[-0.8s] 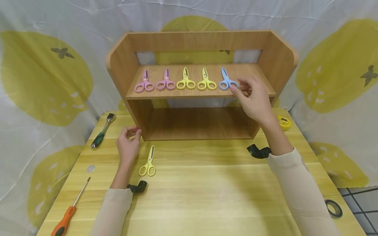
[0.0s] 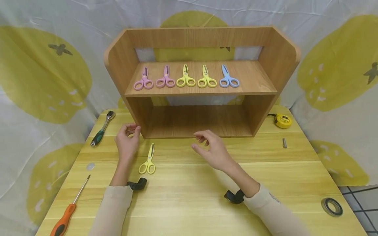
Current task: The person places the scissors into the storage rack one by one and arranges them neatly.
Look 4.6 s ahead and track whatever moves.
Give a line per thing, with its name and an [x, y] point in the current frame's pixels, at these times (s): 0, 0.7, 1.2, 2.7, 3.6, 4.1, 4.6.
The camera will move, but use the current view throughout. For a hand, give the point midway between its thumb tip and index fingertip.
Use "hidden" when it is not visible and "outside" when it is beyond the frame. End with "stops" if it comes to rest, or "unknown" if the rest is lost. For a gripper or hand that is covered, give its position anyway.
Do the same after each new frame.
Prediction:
yellow scissors: [149, 161] [149, 161] [149, 161] [159, 156] [197, 126] [240, 84] [253, 74]
right hand: [188, 141] [157, 163] [148, 167] [157, 160] [200, 134] [242, 93] [253, 78]

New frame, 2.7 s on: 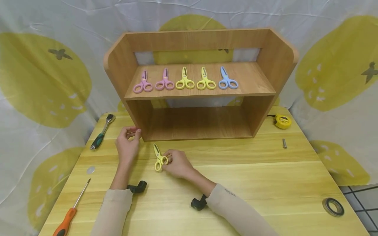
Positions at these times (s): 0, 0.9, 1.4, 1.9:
yellow scissors: [159, 158] [197, 128] [239, 85] [252, 76]
right hand: [158, 163] [199, 136] [241, 94] [251, 79]

